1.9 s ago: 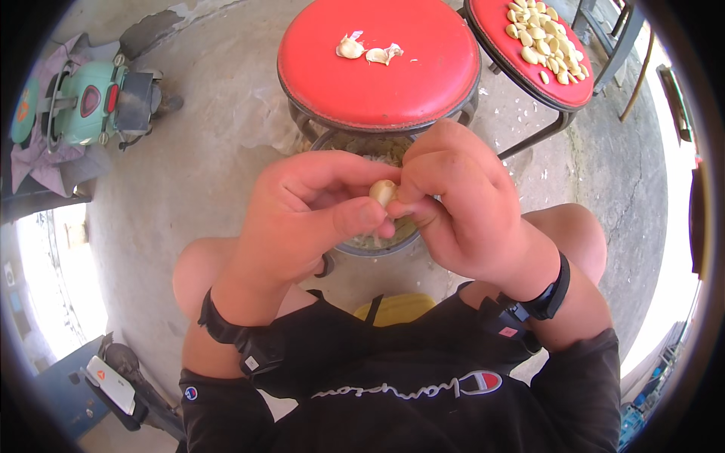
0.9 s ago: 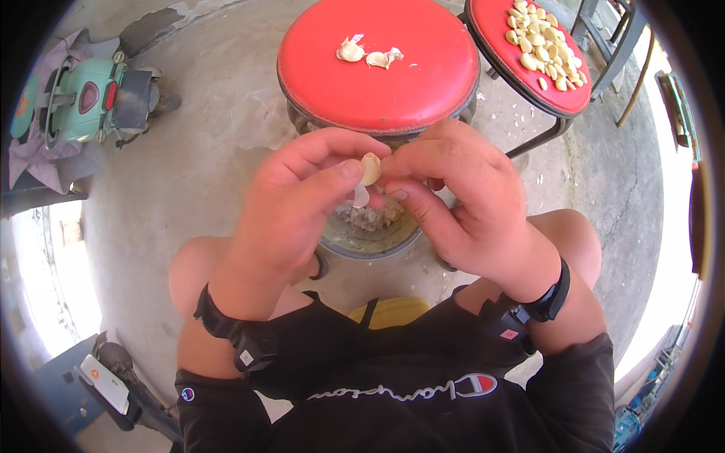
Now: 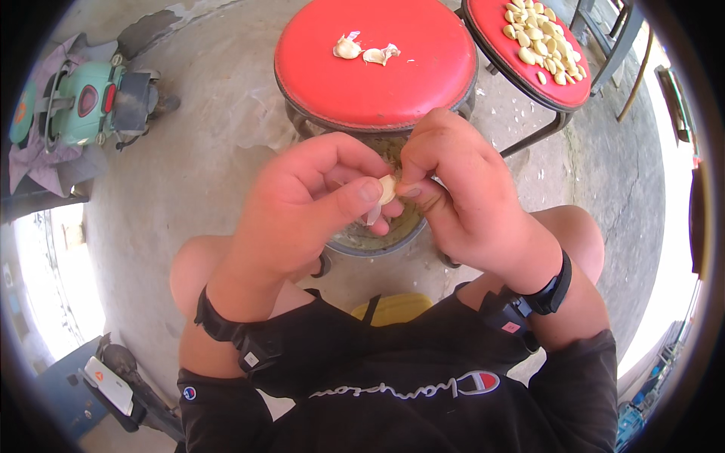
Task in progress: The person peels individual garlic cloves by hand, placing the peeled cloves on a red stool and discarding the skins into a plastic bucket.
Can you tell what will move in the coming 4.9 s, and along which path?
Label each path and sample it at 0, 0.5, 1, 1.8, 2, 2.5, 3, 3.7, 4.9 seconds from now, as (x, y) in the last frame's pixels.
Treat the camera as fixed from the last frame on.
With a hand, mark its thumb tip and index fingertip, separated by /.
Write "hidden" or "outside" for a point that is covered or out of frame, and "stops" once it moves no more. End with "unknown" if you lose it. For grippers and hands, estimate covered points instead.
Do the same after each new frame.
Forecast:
small garlic clove: (386, 189) (380, 191) (380, 196) (356, 155) (367, 152) (372, 170) (370, 163) (348, 152) (370, 167)
left hand: (376, 186)/(383, 170) (373, 188)/(388, 171) (367, 193)/(388, 184) (343, 155)/(353, 135) (362, 161)/(362, 142) (361, 176)/(360, 162) (352, 160)/(362, 141) (316, 143)/(347, 137) (355, 179)/(361, 148)
right hand: (416, 185)/(407, 173) (403, 195)/(399, 181) (394, 191)/(402, 187) (383, 175)/(380, 203) (378, 159)/(371, 191) (382, 182)/(391, 190) (391, 176)/(384, 195) (407, 176)/(406, 197) (397, 172)/(398, 180)

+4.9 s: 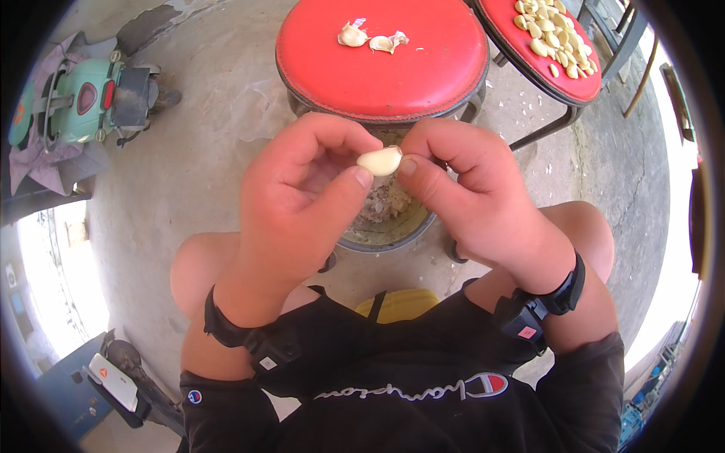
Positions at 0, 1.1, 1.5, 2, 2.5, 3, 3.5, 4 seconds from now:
small garlic clove: (379, 161) (380, 170) (347, 131) (370, 148) (369, 154) (380, 157) (376, 138) (377, 138)
left hand: (363, 174)/(369, 141) (361, 152)/(381, 160) (314, 113)/(339, 123) (358, 148)/(366, 134) (363, 169)/(363, 130) (362, 163)/(372, 141) (366, 142)/(362, 108) (364, 140)/(370, 109)
right hand: (408, 167)/(409, 176) (398, 180)/(410, 177) (390, 185)/(391, 170) (388, 164)/(391, 145) (393, 161)/(405, 170) (399, 148)/(405, 146) (400, 146)/(398, 141) (396, 163)/(404, 146)

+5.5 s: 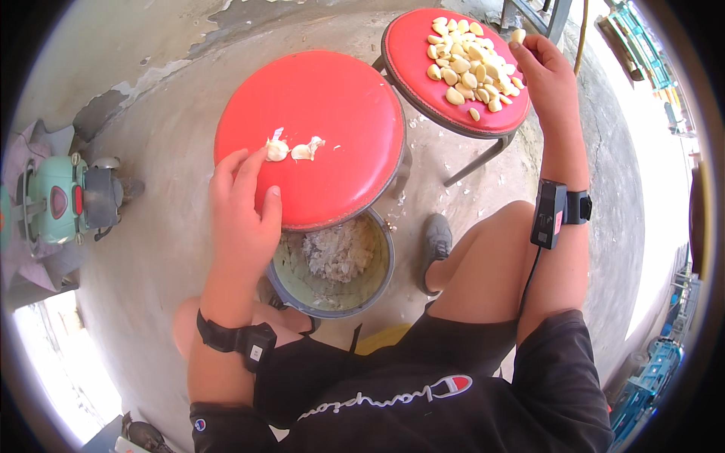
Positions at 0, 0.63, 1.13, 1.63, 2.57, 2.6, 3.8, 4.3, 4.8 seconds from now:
plump garlic clove: (276, 148) (273, 148) (277, 152) (274, 157) (296, 252) (296, 255) (287, 273) (269, 266) (289, 244)
left hand: (268, 191)/(265, 152) (263, 163)/(261, 140) (270, 167)/(264, 154) (272, 174)/(264, 163) (304, 266)/(300, 247) (305, 270)/(304, 251) (273, 283)/(296, 249) (251, 275)/(282, 241) (286, 252)/(298, 217)
right hand: (512, 44)/(516, 47) (500, 62)/(497, 52) (501, 58)/(497, 52) (506, 44)/(505, 35) (314, 262)/(302, 252) (312, 267)/(302, 257) (314, 274)/(324, 279) (327, 258)/(327, 259) (316, 252)/(291, 238)

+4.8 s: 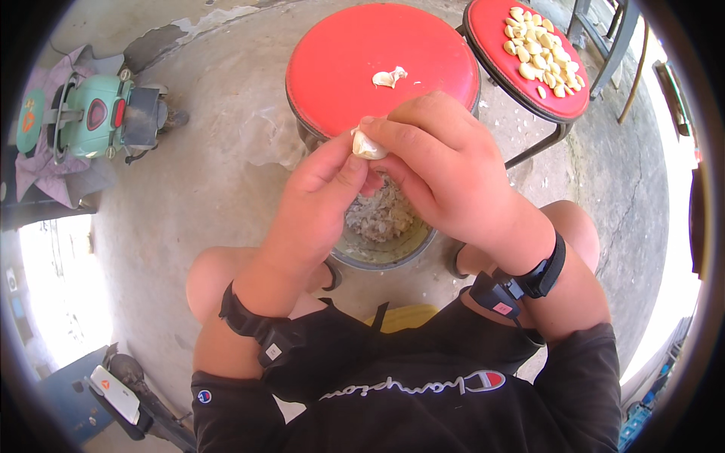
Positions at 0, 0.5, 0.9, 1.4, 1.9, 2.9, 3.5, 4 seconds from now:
plump garlic clove: (367, 145) (377, 169) (387, 174) (371, 147) (371, 163) (369, 155) (369, 158) (372, 163)
left hand: (360, 154)/(376, 129) (369, 173)/(373, 138) (377, 187)/(384, 145) (354, 156)/(355, 123) (359, 157)/(365, 149) (355, 146)/(367, 139) (365, 154)/(372, 136) (373, 159)/(377, 147)
right hand: (392, 160)/(379, 129) (398, 167)/(392, 154) (403, 133)/(407, 131) (387, 151)/(387, 175) (378, 174)/(364, 195) (396, 168)/(404, 169) (396, 173)/(398, 172) (395, 186)/(405, 185)

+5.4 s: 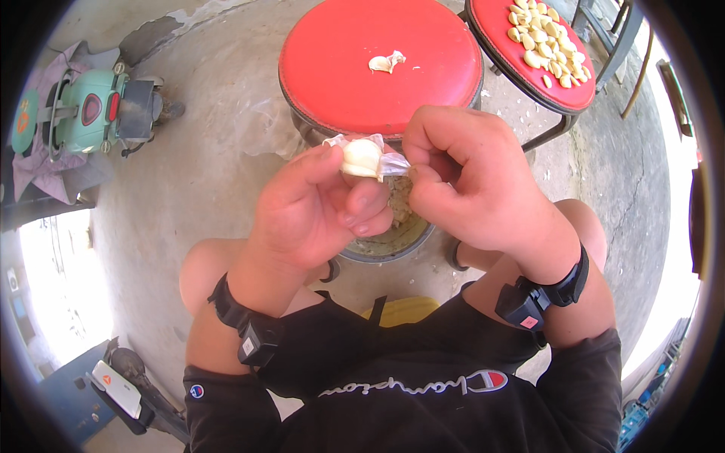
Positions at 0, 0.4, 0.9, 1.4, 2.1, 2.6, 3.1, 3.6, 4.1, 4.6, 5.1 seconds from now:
plump garlic clove: (361, 159) (384, 178) (383, 165) (380, 175) (379, 179) (377, 187) (366, 175) (377, 188) (372, 192) (372, 178) (361, 175)
left hand: (318, 140)/(385, 145) (363, 174)/(400, 165) (373, 165)/(396, 158) (367, 168)/(392, 159) (375, 188)/(384, 141) (361, 173)/(385, 162) (339, 153)/(381, 154) (371, 193)/(373, 189) (353, 186)/(371, 174) (369, 193)/(368, 126) (348, 189)/(365, 120)
right hand: (426, 173)/(431, 165) (400, 189)/(390, 154) (409, 176)/(387, 159) (393, 154)/(388, 159) (406, 139)/(412, 140) (401, 190)/(387, 171) (397, 173)/(390, 163) (384, 215)/(396, 185) (409, 192)/(401, 183) (413, 172)/(414, 168) (408, 165)/(413, 163)

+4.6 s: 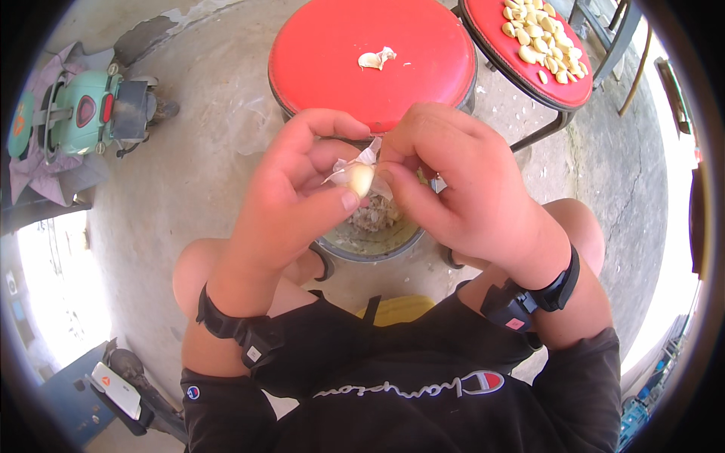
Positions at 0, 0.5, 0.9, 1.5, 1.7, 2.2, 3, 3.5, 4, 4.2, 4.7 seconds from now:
plump garlic clove: (359, 178) (347, 175) (365, 146) (374, 157) (370, 156) (376, 155) (383, 163) (370, 169) (382, 156) (387, 153) (378, 162)
left hand: (355, 194)/(355, 125) (332, 190)/(351, 118) (368, 161)/(358, 120) (347, 142)/(353, 133) (345, 138)/(350, 135) (357, 148)/(361, 141) (367, 157)/(368, 152) (354, 138)/(361, 150) (339, 136)/(349, 127) (337, 158)/(361, 137) (365, 171)/(356, 187)
right hand: (401, 171)/(402, 167) (397, 164)/(402, 162) (381, 187)/(393, 161) (393, 164)/(394, 164) (386, 163)/(382, 161) (386, 174)/(385, 153) (392, 181)/(384, 153) (394, 183)/(374, 152) (393, 168)/(399, 155) (391, 155)/(407, 165) (388, 144)/(379, 170)

